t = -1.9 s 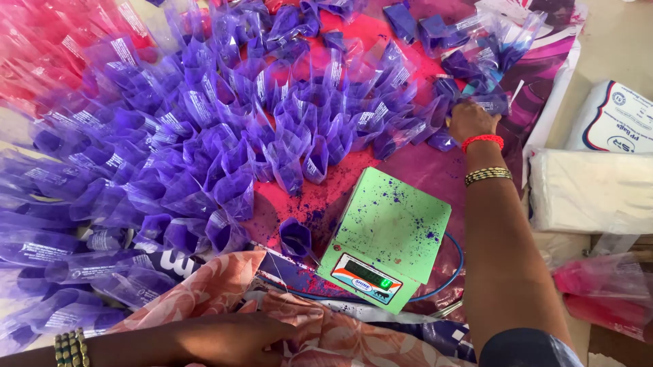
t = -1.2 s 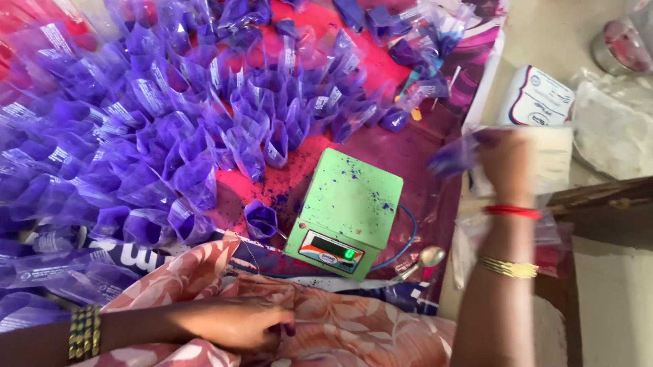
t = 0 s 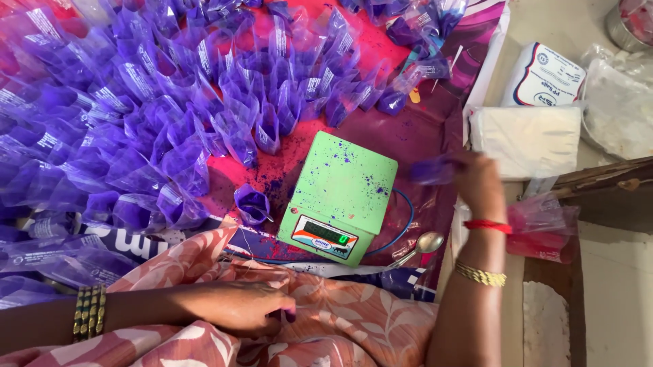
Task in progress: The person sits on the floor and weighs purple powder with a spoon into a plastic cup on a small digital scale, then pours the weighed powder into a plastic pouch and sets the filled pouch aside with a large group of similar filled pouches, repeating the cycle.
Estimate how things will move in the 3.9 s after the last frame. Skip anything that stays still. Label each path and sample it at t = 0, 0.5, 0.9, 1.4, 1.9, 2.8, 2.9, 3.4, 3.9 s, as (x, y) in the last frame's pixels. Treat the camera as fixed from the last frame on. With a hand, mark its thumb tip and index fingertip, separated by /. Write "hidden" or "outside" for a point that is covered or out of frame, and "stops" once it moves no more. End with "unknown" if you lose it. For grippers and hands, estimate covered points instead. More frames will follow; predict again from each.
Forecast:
clear pouch of purple powder: (433, 171) (445, 163) (345, 172) (340, 171) (340, 171) (340, 171) (340, 171) (340, 171) (341, 161)
powder-stained steel spoon: (267, 216) (267, 216) (267, 216) (267, 216) (267, 216) (258, 208) (259, 210) (259, 205) (278, 203)
right hand: (458, 171)/(462, 165) (468, 160)/(461, 149) (382, 163)/(374, 149) (423, 148)/(424, 137) (432, 147)/(436, 134) (273, 227)/(256, 200) (275, 223)/(260, 200) (275, 233)/(257, 201) (335, 176)/(341, 158)

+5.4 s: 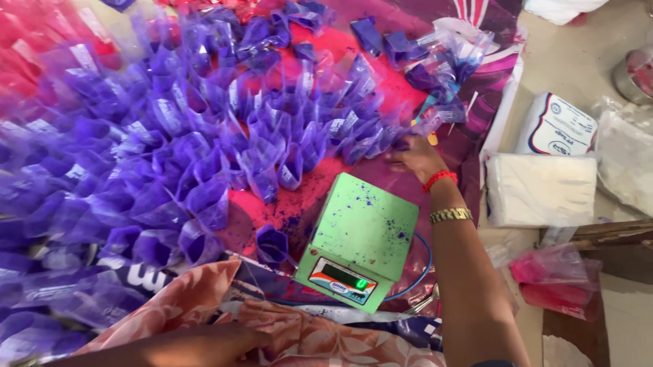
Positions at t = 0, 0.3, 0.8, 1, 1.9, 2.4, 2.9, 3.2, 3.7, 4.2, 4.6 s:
clear pouch of purple powder: (447, 114) (443, 103) (458, 114) (474, 158) (440, 209) (433, 213) (432, 214) (429, 213) (426, 208) (477, 213) (432, 216)
right hand: (394, 151)/(395, 139) (442, 130)/(440, 119) (473, 112)/(477, 104) (497, 160)/(495, 153) (445, 204)/(452, 194) (438, 208)/(441, 198) (437, 209)/(443, 198) (434, 211)/(437, 201) (427, 207)/(430, 192) (492, 199)/(493, 194) (429, 209)/(439, 203)

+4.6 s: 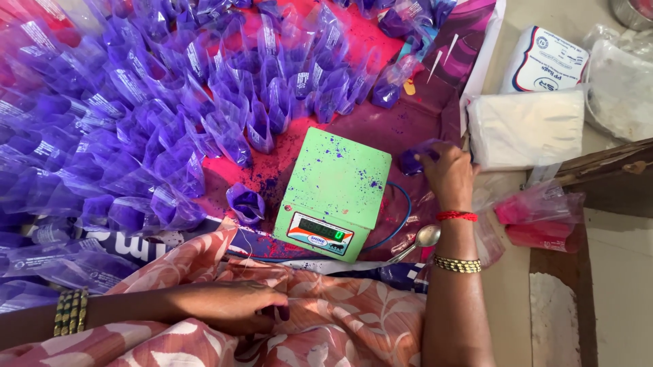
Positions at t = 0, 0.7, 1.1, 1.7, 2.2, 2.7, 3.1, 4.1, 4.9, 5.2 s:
clear pouch of purple powder: (416, 159) (421, 161) (414, 169) (355, 161) (337, 154) (341, 157) (350, 158) (304, 181) stops
powder-stained steel spoon: (257, 215) (257, 215) (257, 215) (257, 215) (257, 215) (257, 215) (257, 215) (257, 215) (259, 200) (257, 204)
left hand: (270, 333)/(282, 318) (270, 332)/(282, 318) (269, 333)/(282, 318) (265, 325)/(280, 306) (264, 327)/(278, 307) (265, 309)/(278, 296) (251, 277)/(265, 269) (232, 242)/(249, 234) (260, 237)/(249, 211) (259, 235)/(249, 214)
right hand: (418, 157)/(428, 150) (424, 160)/(430, 151) (418, 168)/(426, 160) (379, 144)/(383, 139) (374, 138)/(383, 126) (364, 155)/(370, 133) (360, 157)/(369, 153) (273, 214)/(268, 182) (272, 202)/(278, 186) (265, 206)/(271, 185)

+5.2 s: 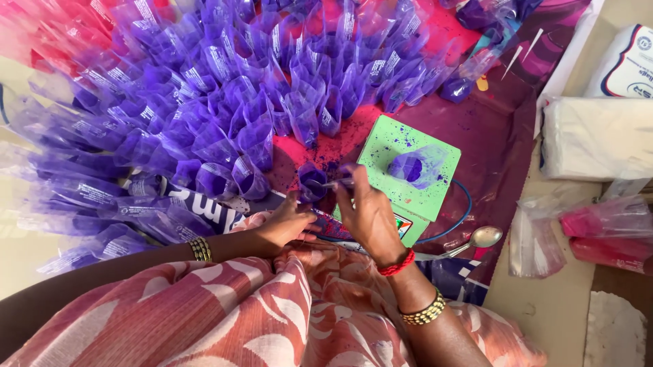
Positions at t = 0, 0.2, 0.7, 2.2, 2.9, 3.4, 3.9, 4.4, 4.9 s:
powder-stained steel spoon: (337, 183) (346, 179) (360, 166) (457, 163) (358, 175) (328, 185) (356, 173) (346, 177) (412, 157)
left hand: (314, 217)/(305, 195) (312, 216)/(305, 194) (317, 227)/(310, 208) (325, 250)/(332, 250) (316, 228)/(303, 197) (313, 222)/(302, 188) (314, 224)/(302, 190) (313, 221)/(301, 187) (312, 228)/(306, 201)
right hand: (338, 187)/(348, 168) (355, 178)/(369, 163) (390, 165)/(402, 152) (481, 175)/(491, 166) (380, 184)/(384, 166) (340, 193)/(338, 181) (382, 173)/(388, 163) (366, 178)/(372, 169) (467, 168)/(468, 162)

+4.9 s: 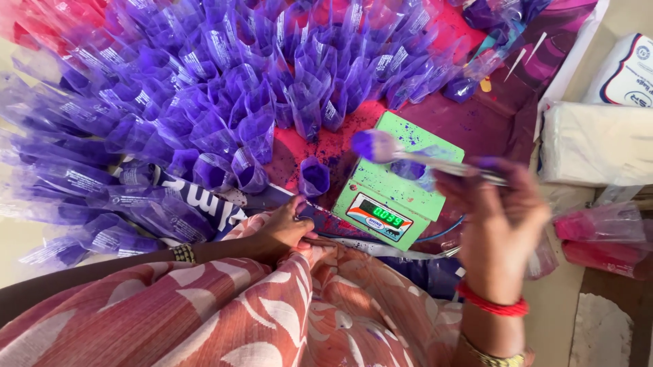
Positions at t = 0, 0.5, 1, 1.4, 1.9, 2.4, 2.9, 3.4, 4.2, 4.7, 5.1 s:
clear pouch of purple powder: (412, 167) (412, 167) (412, 167) (412, 167) (427, 168) (423, 164) (424, 163) (422, 166) (419, 153) (419, 153) (426, 138)
powder-stained steel spoon: (420, 158) (499, 174) (504, 178) (525, 183) (503, 182) (496, 180) (499, 180) (509, 177) (366, 175) (335, 168) (341, 165)
left hand: (311, 225)/(305, 198) (314, 234)/(318, 224) (332, 231)/(339, 212) (395, 195)/(427, 166) (394, 183)/(412, 160) (396, 187)/(428, 166) (399, 185)/(430, 161) (404, 177)/(431, 149) (302, 146)/(299, 130) (313, 154)/(312, 135) (333, 184)/(340, 163)
right hand: (475, 171)/(477, 165) (560, 186)/(563, 181) (568, 187)/(570, 183) (587, 192)/(590, 188) (551, 189)/(551, 180) (539, 188)/(544, 182) (537, 188)/(544, 181) (556, 185)/(559, 181) (398, 182)/(400, 170) (352, 184)/(353, 162) (424, 146)/(433, 140)

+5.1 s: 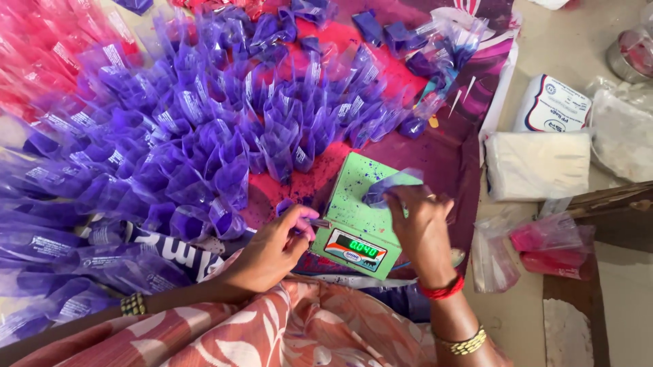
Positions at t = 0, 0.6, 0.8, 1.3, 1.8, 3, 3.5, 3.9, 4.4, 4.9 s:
clear pouch of purple powder: (387, 190) (424, 127) (416, 131) stops
clear pouch of purple powder: (441, 80) (441, 80) (441, 80) (448, 76) (488, 115) (437, 198) (439, 203) (469, 201) (445, 212) (453, 207)
left hand: (307, 238)/(312, 217) (285, 262)/(298, 243) (271, 270)/(285, 245) (252, 284)/(270, 266) (276, 273)/(293, 250) (311, 277)/(327, 255) stops
right hand: (386, 197)/(393, 192) (431, 124)/(438, 121) (443, 111)/(448, 107) (442, 102)/(442, 88) (503, 105)/(507, 97) (443, 206)/(454, 174) (443, 205)/(460, 170) (472, 193)/(486, 169) (443, 207)/(468, 181) (460, 224)/(473, 198)

